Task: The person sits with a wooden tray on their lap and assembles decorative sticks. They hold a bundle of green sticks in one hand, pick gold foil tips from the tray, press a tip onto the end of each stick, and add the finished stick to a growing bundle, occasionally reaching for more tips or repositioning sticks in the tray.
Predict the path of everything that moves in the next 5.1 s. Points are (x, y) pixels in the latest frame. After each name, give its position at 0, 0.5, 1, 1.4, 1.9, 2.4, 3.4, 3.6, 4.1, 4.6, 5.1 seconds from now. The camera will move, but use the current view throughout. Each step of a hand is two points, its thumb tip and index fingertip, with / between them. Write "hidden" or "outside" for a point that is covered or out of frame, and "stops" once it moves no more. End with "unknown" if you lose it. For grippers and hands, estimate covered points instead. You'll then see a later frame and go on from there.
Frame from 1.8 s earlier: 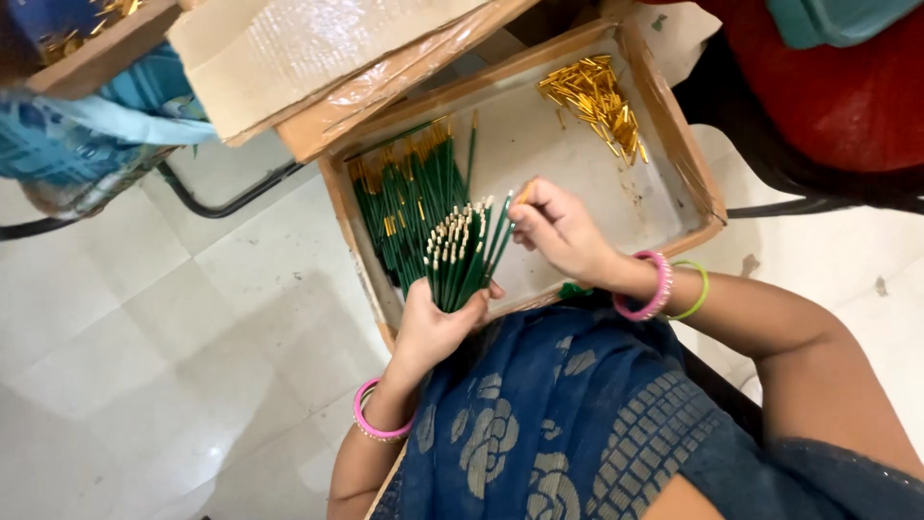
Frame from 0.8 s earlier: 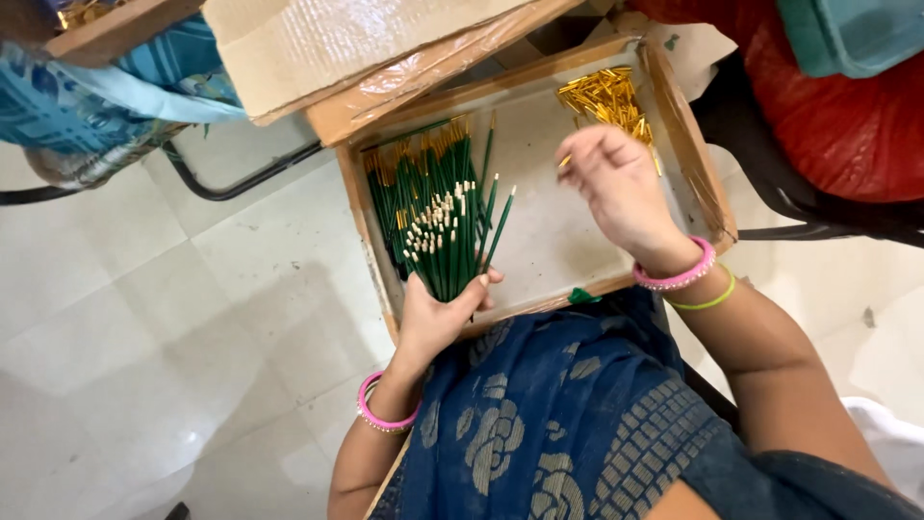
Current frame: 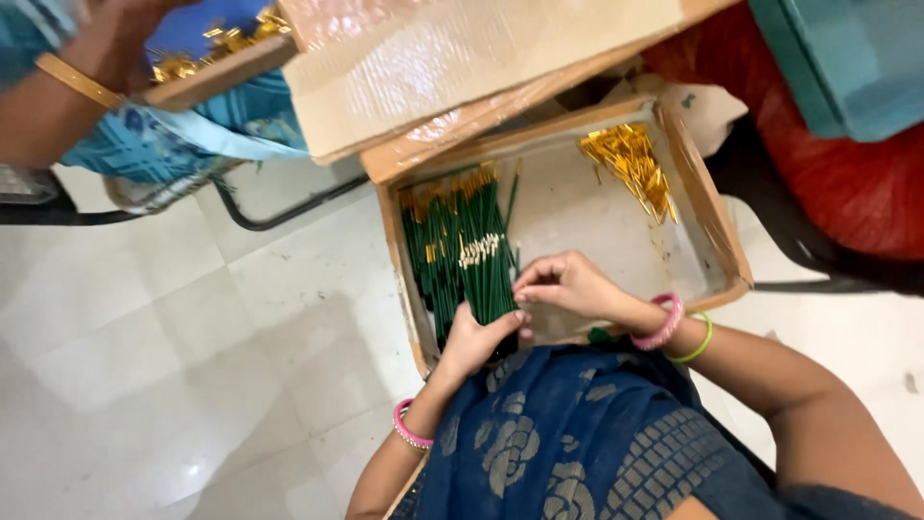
bundle of green sticks: (487, 282) (470, 263) (471, 281) (458, 279) (475, 284) (493, 307) (470, 284) (484, 289) (477, 290) (489, 302) (464, 277)
gold foil tip: hidden hidden hidden hidden (594, 220) (584, 274) hidden hidden hidden hidden hidden
gold foil tip: hidden hidden hidden hidden hidden hidden hidden hidden (573, 228) (573, 260) hidden
left hand: (520, 313)/(522, 301) (497, 292)/(498, 285) (493, 310)/(498, 294) (482, 306)/(485, 293) (504, 311)/(510, 289) (526, 344)/(533, 319) (484, 312)/(487, 295) (497, 315)/(496, 295) (509, 319)/(514, 307) (522, 331)/(526, 321) (466, 298)/(460, 281)
right hand: (526, 295)/(518, 291) (595, 119)/(577, 111) (651, 66)/(643, 70) (608, 179)/(611, 172) (621, 227)/(612, 222) (596, 265)/(582, 265) (587, 192)/(581, 186) (580, 197)/(578, 191) (581, 224)/(564, 229) (580, 255)/(569, 258) (574, 224)/(565, 214)

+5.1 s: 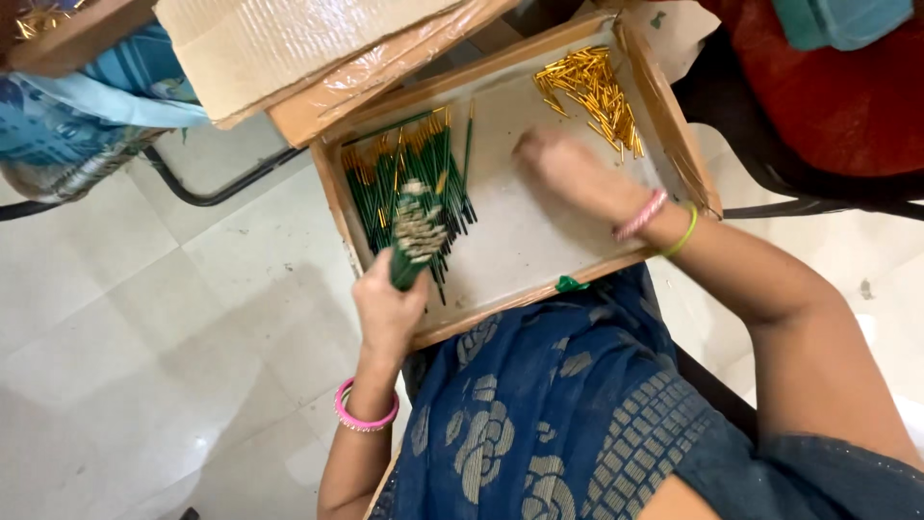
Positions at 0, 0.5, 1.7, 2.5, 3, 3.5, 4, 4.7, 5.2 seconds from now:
bundle of green sticks: (414, 243) (412, 245) (439, 253) (444, 274) (442, 276) (444, 273) (365, 246) (428, 258) (434, 267)
gold foil tip: hidden hidden (538, 191) (535, 216) (540, 215) hidden hidden hidden hidden
left hand: (420, 265)/(411, 247) (442, 266)/(442, 255) (455, 282)/(458, 274) (479, 311)/(485, 293) (481, 310)/(483, 293) (476, 309)/(483, 296) (399, 256)/(399, 253) (469, 290)/(475, 286) (475, 299)/(478, 291)
right hand: (530, 169)/(520, 159) (562, 124)/(558, 111) (547, 193)/(530, 189) (549, 201)/(534, 206) (552, 194)/(546, 205) (529, 230)/(524, 234) (507, 99)/(497, 93) (549, 165)/(529, 170) (543, 176)/(533, 183)

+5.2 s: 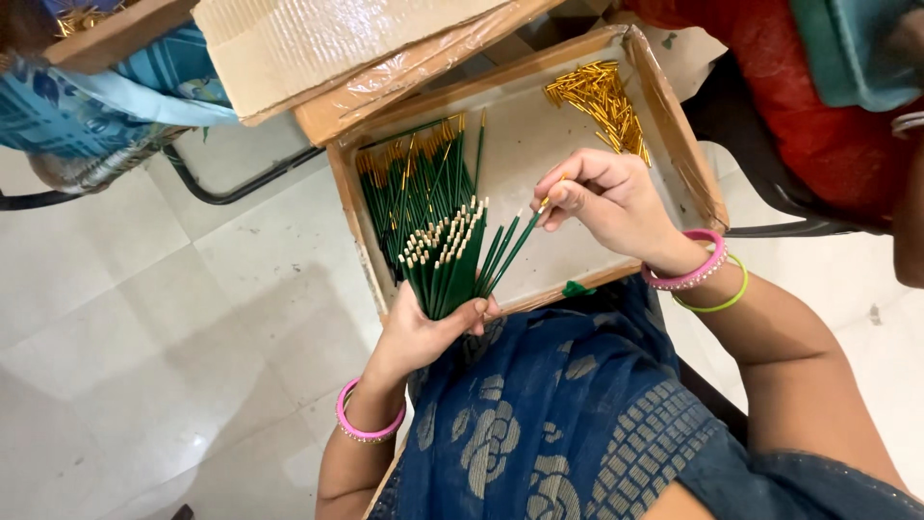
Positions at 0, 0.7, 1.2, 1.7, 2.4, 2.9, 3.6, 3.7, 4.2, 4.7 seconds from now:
bundle of green sticks: (446, 267) (474, 244) (404, 243) (445, 252) (484, 255) (404, 251) (453, 268) (457, 274) (493, 263) (408, 241)
gold foil tip: (544, 204) (542, 175) hidden hidden hidden hidden hidden hidden hidden hidden
gold foil tip: hidden hidden hidden (566, 164) (547, 178) hidden hidden hidden hidden hidden
gold foil tip: hidden hidden hidden hidden hidden hidden (566, 204) (560, 222) (545, 201) hidden
left hand: (484, 301)/(487, 294) (486, 272)/(489, 255) (433, 261)/(434, 247) (479, 282)/(487, 262) (487, 281)/(494, 261) (429, 270)/(429, 254) (497, 300)/(503, 276) (500, 305)/(506, 282) (495, 289)/(501, 270) (431, 262)/(431, 244)
right hand: (557, 185)/(547, 192) (516, 224)/(511, 223) (603, 119)/(591, 111) (578, 162)/(562, 154) (537, 195)/(530, 206) (611, 133)/(604, 129) (581, 197)/(562, 197) (575, 210)/(556, 213) (532, 224)/(533, 238) (623, 140)/(618, 128)

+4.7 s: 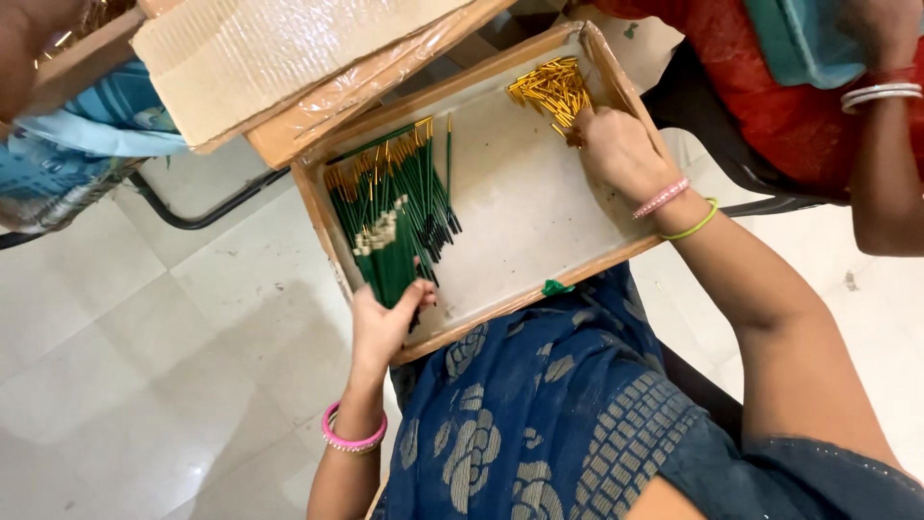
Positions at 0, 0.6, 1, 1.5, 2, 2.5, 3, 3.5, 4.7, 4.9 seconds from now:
bundle of green sticks: (390, 260) (416, 254) (424, 277) (404, 270) (421, 237) (424, 245) (428, 253) (441, 251) (441, 259) (439, 268)
gold foil tip: hidden hidden (546, 180) (542, 208) (544, 244) (546, 270) hidden hidden hidden (534, 232)
left hand: (414, 279)/(413, 261) (441, 279)/(436, 260) (465, 309)/(466, 288) (452, 288)/(452, 268) (439, 273)/(433, 248) (437, 284)/(434, 260) (456, 273)/(456, 253) (468, 278)/(464, 254) (477, 296)/(478, 280) (482, 304)/(484, 283)
right hand: (593, 144)/(588, 132) (584, 149)/(581, 140) (541, 200)/(523, 197) (545, 216)/(526, 203) (532, 261)/(522, 254) (538, 283)/(534, 280) (548, 203)/(541, 196) (529, 237)/(504, 240) (543, 232)/(535, 218) (548, 234)/(536, 231)

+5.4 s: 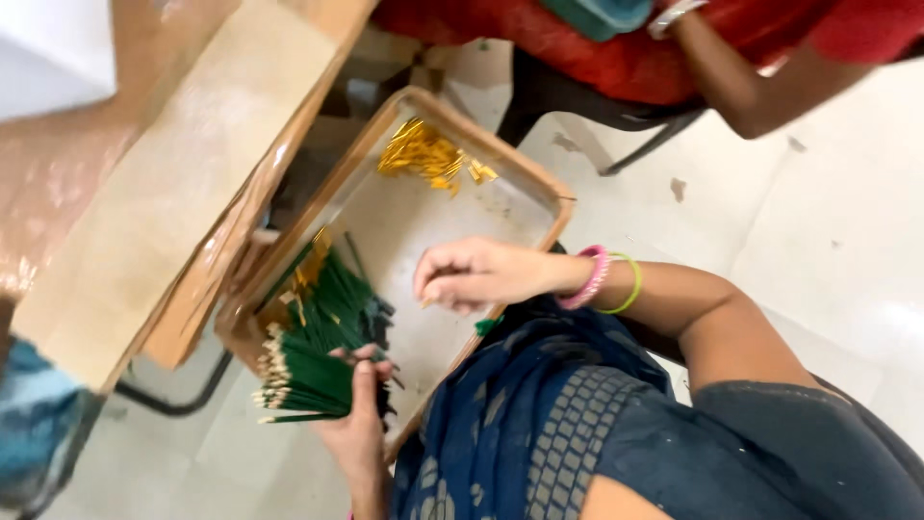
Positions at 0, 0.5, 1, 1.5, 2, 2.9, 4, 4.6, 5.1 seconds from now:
bundle of green sticks: (315, 380) (339, 358) (346, 367) (377, 380) (358, 360) (357, 353) (352, 326) (323, 364) (328, 330)
gold foil tip: (427, 302) (425, 326) (428, 312) (431, 297) (367, 270) hidden hidden hidden hidden
left hand: (364, 366)/(347, 350) (385, 368)/(376, 351) (403, 383)/(393, 362) (421, 398)/(418, 373) (378, 376)/(368, 356) (385, 363)/(372, 341) (379, 361)/(354, 342) (366, 372)/(358, 359) (365, 337)/(357, 323)
right hand: (434, 287)/(424, 292) (431, 325)/(419, 329) (433, 312)/(420, 322) (432, 274)/(428, 283) (399, 307)/(392, 298) (446, 211)/(440, 205) (424, 179)/(407, 158) (453, 214)/(437, 205) (411, 181)/(391, 167)

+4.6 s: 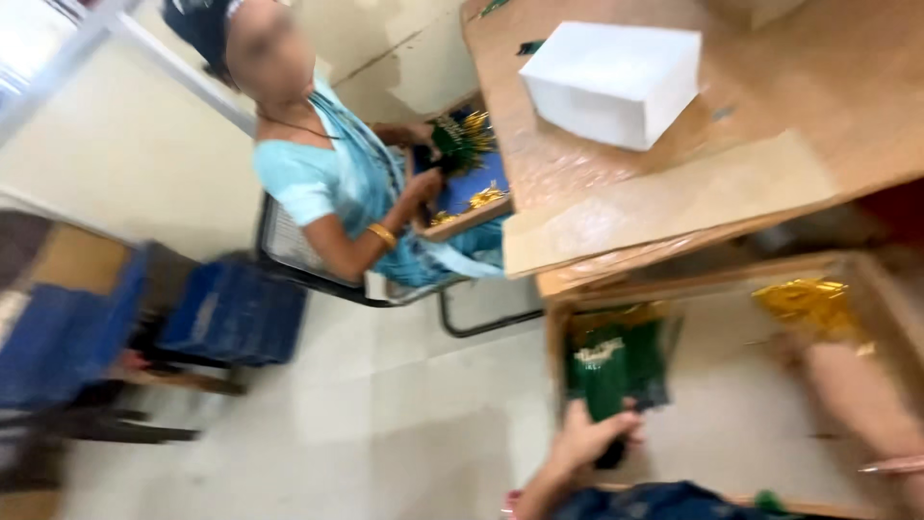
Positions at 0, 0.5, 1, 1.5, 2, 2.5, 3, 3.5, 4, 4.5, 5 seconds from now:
bundle of green sticks: (603, 383) (631, 363) (651, 361) (681, 427) (650, 424) (529, 398) (566, 415) (587, 415) (557, 416) (566, 413) (599, 395)
gold foil tip: hidden hidden (792, 358) (808, 402) (760, 396) hidden hidden hidden hidden hidden hidden
left hand: (631, 417)/(629, 404) (657, 390)/(656, 377) (676, 394)/(673, 372) (717, 472)/(727, 452) (682, 470)/(684, 441) (566, 425)/(566, 416) (591, 447)/(583, 416) (613, 445)/(613, 431) (585, 454)/(582, 436) (598, 444)/(593, 427) (631, 424)/(631, 407)
right hand: (808, 374)/(794, 356) (793, 314)/(781, 292) (789, 319)/(771, 289) (824, 393)/(805, 382) (750, 407)/(742, 414) (773, 380)/(775, 379) (791, 356)/(781, 339) (783, 405)/(762, 339) (807, 487)/(805, 468) (802, 435)/(788, 421) (863, 312)/(836, 297)

